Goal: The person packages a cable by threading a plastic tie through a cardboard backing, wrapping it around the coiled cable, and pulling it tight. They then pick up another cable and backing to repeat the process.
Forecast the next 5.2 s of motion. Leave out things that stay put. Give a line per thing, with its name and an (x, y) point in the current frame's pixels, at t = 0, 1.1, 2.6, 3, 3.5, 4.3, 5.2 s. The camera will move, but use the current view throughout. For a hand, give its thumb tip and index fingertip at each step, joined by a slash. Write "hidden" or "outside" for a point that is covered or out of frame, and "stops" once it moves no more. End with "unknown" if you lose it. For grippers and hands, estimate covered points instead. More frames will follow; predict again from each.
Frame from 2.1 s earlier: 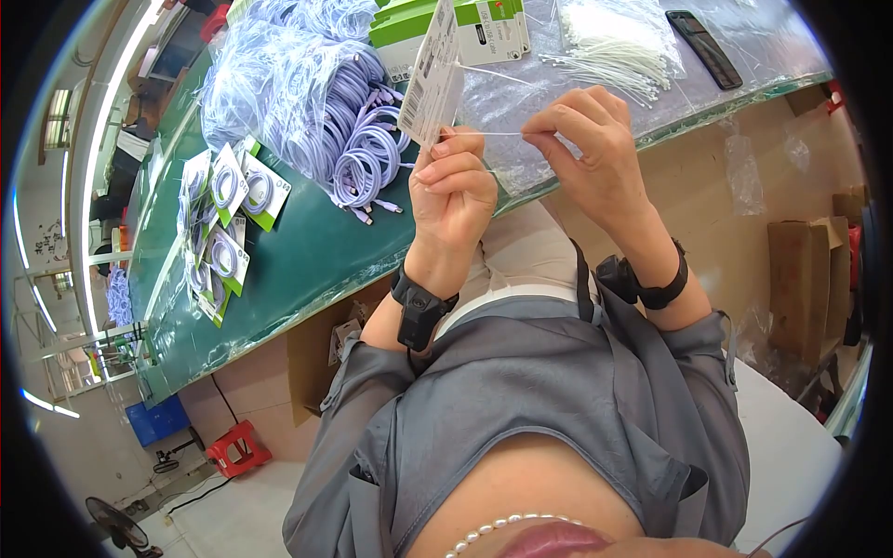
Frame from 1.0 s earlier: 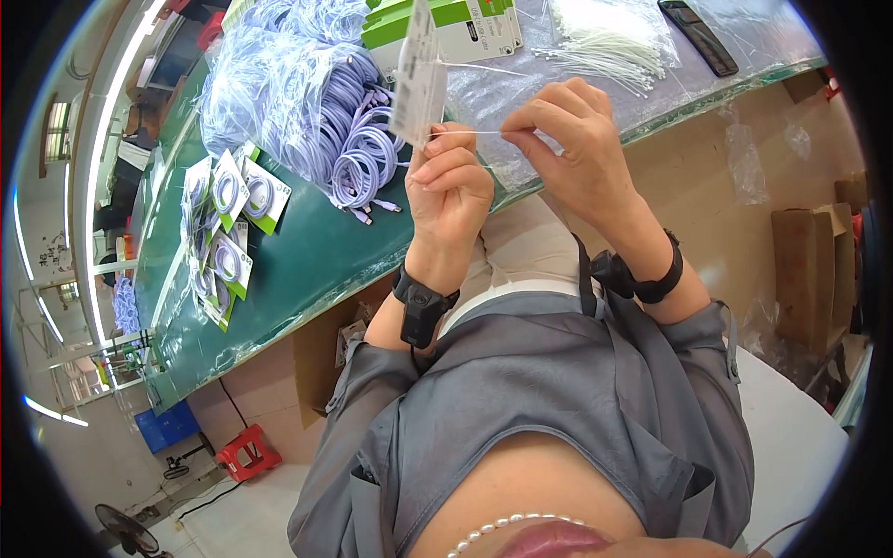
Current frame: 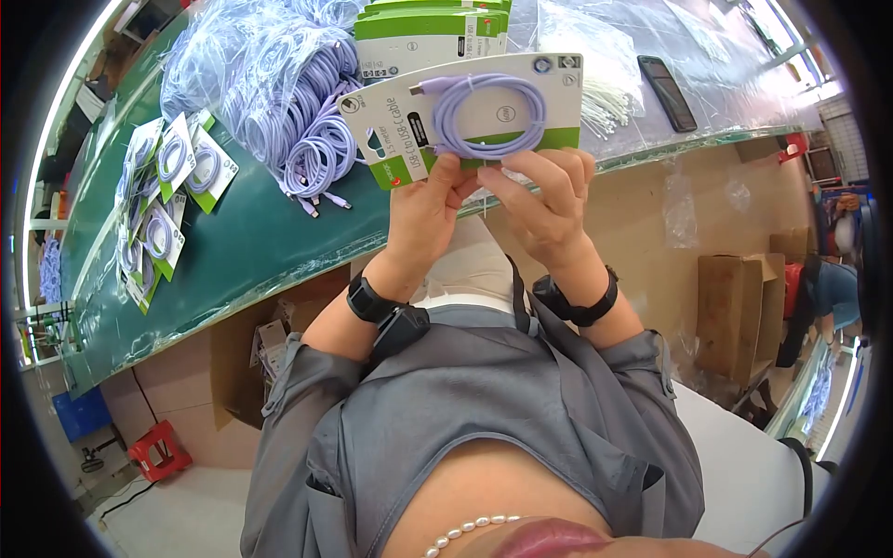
green and white cardboard backing card: (463, 120) (505, 192) (515, 202) (468, 128) (461, 130) (530, 230) (526, 226)
coiled lavender USB cable: (487, 116) hidden hidden (507, 121) (501, 122) hidden hidden
white plastic zip tie: (491, 162) hidden hidden (512, 150) (501, 165) hidden hidden
left hand: (443, 154)/(451, 131) (470, 189)/(474, 161) (480, 192)/(484, 171) (462, 158)/(460, 131) (455, 160)/(452, 135) (488, 212)/(490, 191) (483, 210)/(488, 195)
right hand: (503, 181)/(490, 166) (499, 172)/(499, 149) (534, 195)/(535, 179) (529, 168)/(534, 153) (531, 182)/(526, 171) (534, 213)/(539, 190) (543, 217)/(545, 200)

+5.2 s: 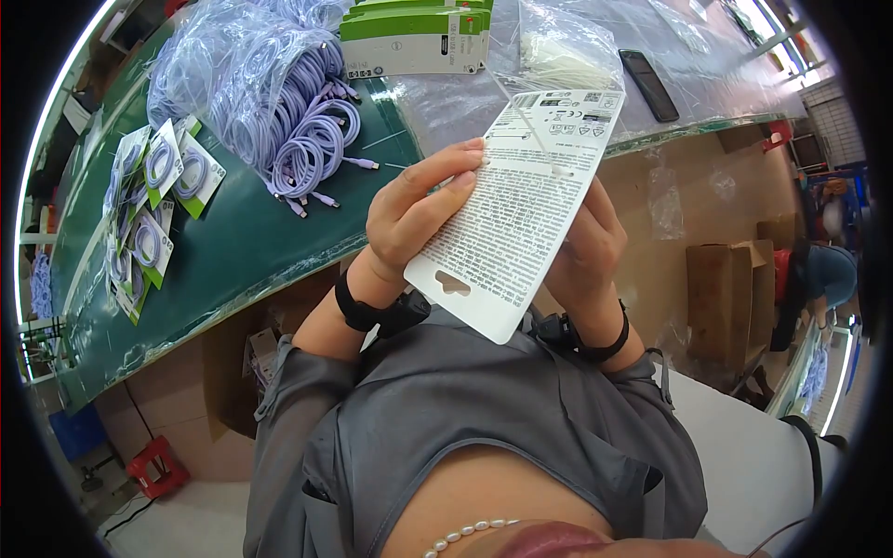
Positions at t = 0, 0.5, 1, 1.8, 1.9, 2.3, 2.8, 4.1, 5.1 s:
green and white cardboard backing card: (516, 209) (520, 209) (453, 120) (449, 131) (449, 131) (459, 145) (460, 142) (468, 134) (460, 149)
coiled lavender USB cable: hidden hidden (484, 118) (490, 124) (490, 125) (502, 138) (495, 135) (489, 138) (483, 152)
white plastic zip tie: hidden hidden (489, 185) (486, 168) (484, 167) hidden hidden (478, 170) (468, 176)
left hand: (473, 196)/(477, 179) (477, 195)/(481, 179) (443, 160)/(449, 132) (450, 163)/(435, 126) (453, 168)/(439, 132) (456, 186)/(448, 159) (464, 188)/(456, 158) (471, 176)/(468, 152) (472, 177)/(468, 160)
right hand: (532, 201)/(533, 182) (529, 204)/(534, 182) (524, 181)/(512, 161) (520, 184)/(508, 164) (513, 190)/(508, 167) (518, 190)/(506, 171) (516, 180)/(520, 163) (498, 140)/(556, 100) (501, 146)/(512, 125)

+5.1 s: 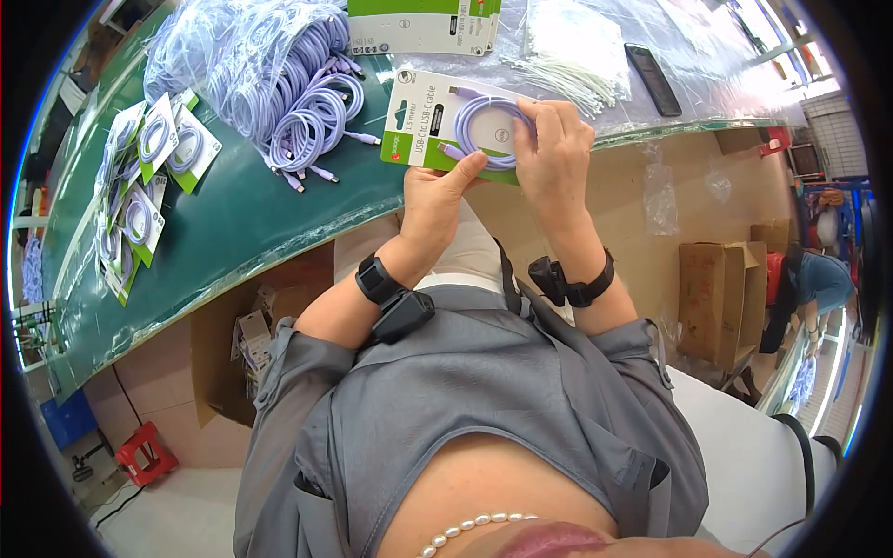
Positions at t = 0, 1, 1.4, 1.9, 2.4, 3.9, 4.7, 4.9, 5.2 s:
green and white cardboard backing card: (467, 126) (491, 149) (473, 122) (458, 107) (475, 100) (430, 85) (385, 93) (378, 58) (377, 57)
coiled lavender USB cable: (491, 130) (499, 150) (493, 142) (473, 130) (489, 133) (428, 92) (375, 73) (385, 74) (398, 76)
white plastic zip tie: (474, 153) (475, 172) (463, 151) (441, 131) (456, 145) (399, 94) (424, 83) (433, 80) (438, 77)
white plastic zip tie: hidden hidden hidden hidden hidden hidden (479, 50) (424, 102) (408, 104)
left hand: (479, 154)/(475, 137) (467, 162)/(480, 153) (438, 127)/(457, 127) (475, 164)/(467, 137) (486, 166)/(477, 138) (425, 119)/(431, 98) (375, 107)/(392, 93) (372, 101)/(380, 95) (372, 101)/(379, 94)
right hand: (509, 125)/(522, 104) (479, 154)/(471, 114) (521, 139)/(522, 118) (492, 141)/(499, 116) (491, 146)/(496, 109) (565, 81)/(570, 83) (487, 83)/(484, 75) (465, 111)/(463, 104) (453, 112)/(454, 107)

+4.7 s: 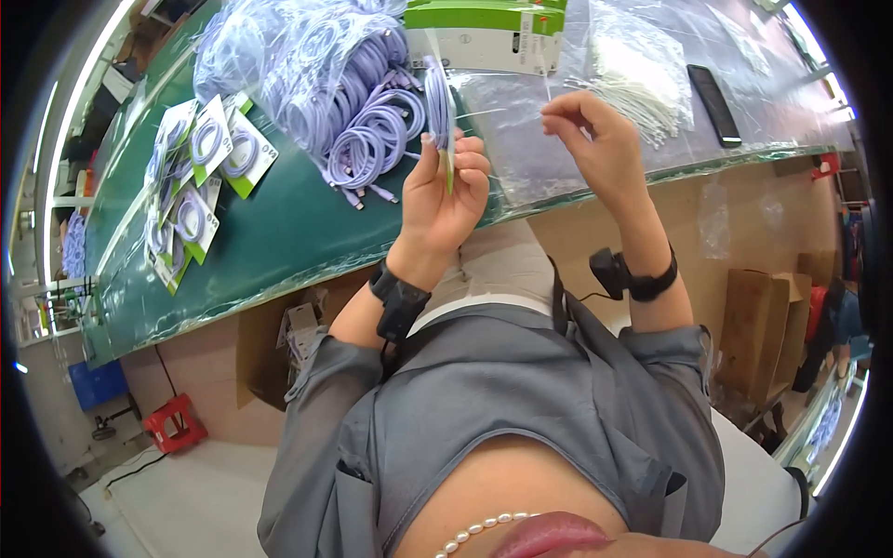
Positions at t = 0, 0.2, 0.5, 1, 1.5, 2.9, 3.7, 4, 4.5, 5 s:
green and white cardboard backing card: (448, 126) (440, 89) (439, 90) (445, 89) (524, 115) (621, 234) (618, 315) (622, 316) (512, 85) (506, 98)
coiled lavender USB cable: (437, 103) (448, 106) (462, 109) (489, 116) (518, 125) hidden hidden hidden (530, 121) (523, 129)
white plastic zip tie: (489, 118) (498, 116) (504, 114) (507, 119) (484, 114) (522, 125) (521, 206) (529, 204) (484, 135) (483, 140)
white plastic zip tie: (546, 84) (489, 144) (472, 144) (476, 145) hidden hidden hidden hidden (527, 209) (537, 178)
left hand: (437, 138)/(455, 126) (435, 135)/(443, 130) (435, 137)/(442, 131) (437, 141)/(448, 131) (487, 143)/(518, 129) (509, 183)/(529, 169) (543, 236)/(549, 215) (545, 233)/(552, 216) (516, 165)/(503, 135) (512, 169)/(500, 138)
right hand: (553, 120)/(551, 112) (531, 156)/(530, 150) (518, 154)/(519, 150) (520, 155)/(522, 152) (535, 152)/(534, 131) (606, 221)/(566, 154) (616, 247)/(581, 221) (616, 245)/(587, 221) (555, 240)/(563, 227) (568, 168)/(572, 160)

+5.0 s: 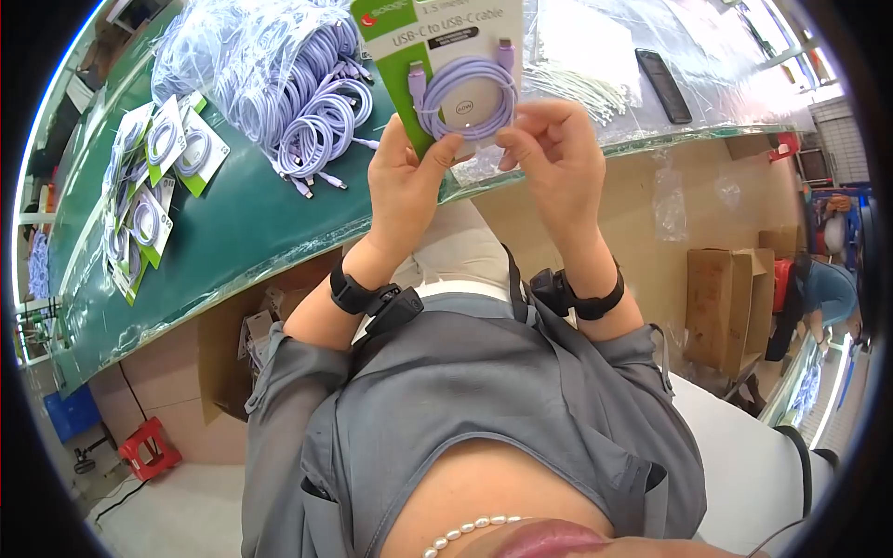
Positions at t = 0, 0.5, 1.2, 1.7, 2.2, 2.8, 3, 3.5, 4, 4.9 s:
green and white cardboard backing card: (449, 70) (441, 72) (472, 75) (467, 96) (469, 95) (429, 96) (414, 88) (420, 101) (425, 114) (410, 123)
coiled lavender USB cable: (466, 98) (460, 96) (482, 111) (478, 118) (484, 116) (438, 115) (420, 112) (415, 133) (416, 147) (412, 141)
white plastic zip tie: (427, 110) (423, 106) (444, 126) (436, 114) (444, 112) (398, 114) (382, 110) hidden hidden (380, 138)
white plastic zip tie: (481, 142) (470, 134) (471, 136) (485, 165) (488, 160) (445, 153) (421, 146) hidden hidden (421, 177)
left hand: (456, 136)/(444, 108) (451, 135)/(439, 104) (463, 148)/(448, 123) (466, 152)/(465, 122) (469, 151)/(468, 120) (427, 146)/(425, 118) (406, 140)/(403, 112) (402, 156)/(399, 136) (401, 162)/(403, 142) (395, 164)/(397, 140)
right hand: (512, 130)/(516, 123) (493, 145)/(494, 135) (485, 145)/(488, 138) (490, 154)/(485, 129) (476, 156)/(483, 124) (462, 152)/(452, 126) (476, 92)/(467, 68) (424, 109)/(411, 88) (410, 117)/(404, 103) (445, 141)/(435, 128)

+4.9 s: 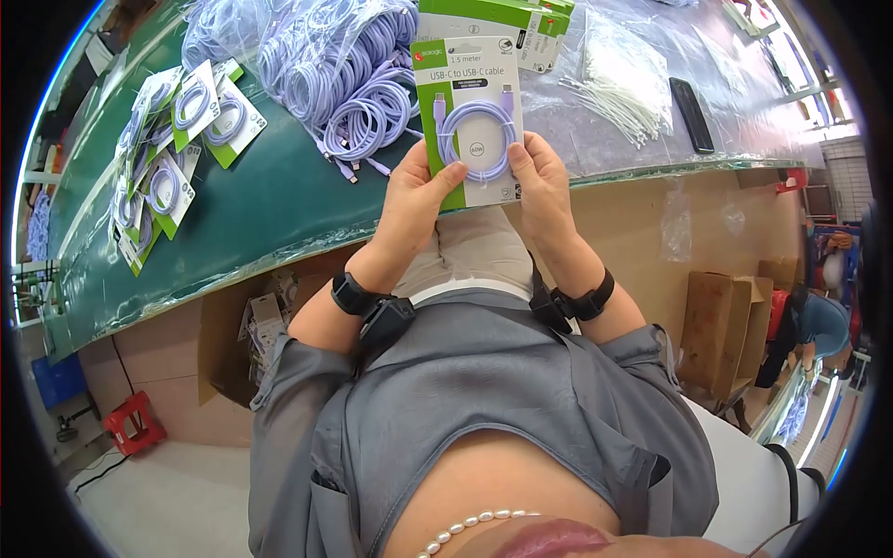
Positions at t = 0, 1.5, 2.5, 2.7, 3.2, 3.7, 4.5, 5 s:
green and white cardboard backing card: (470, 123) (196, 101) stops
coiled lavender USB cable: (474, 141) (194, 101) stops
coiled lavender USB cable: (382, 107) (388, 97) (470, 80) (494, 93) (494, 109) (490, 115) (487, 141) (498, 144)
left hand: (461, 161)/(462, 138) (263, 34)/(275, 27) (454, 65)/(463, 77) (485, 88)/(491, 100) (476, 101)/(488, 103) (466, 107)/(480, 105) (461, 117)/(487, 142) (474, 121)/(496, 138)
right hand: (510, 146)/(497, 131) (381, 104)/(396, 98) (544, 105)/(535, 84) (548, 122)/(531, 98) (556, 130)/(541, 133) (554, 126)/(534, 132) (529, 140)/(514, 140) (537, 144)/(519, 132)

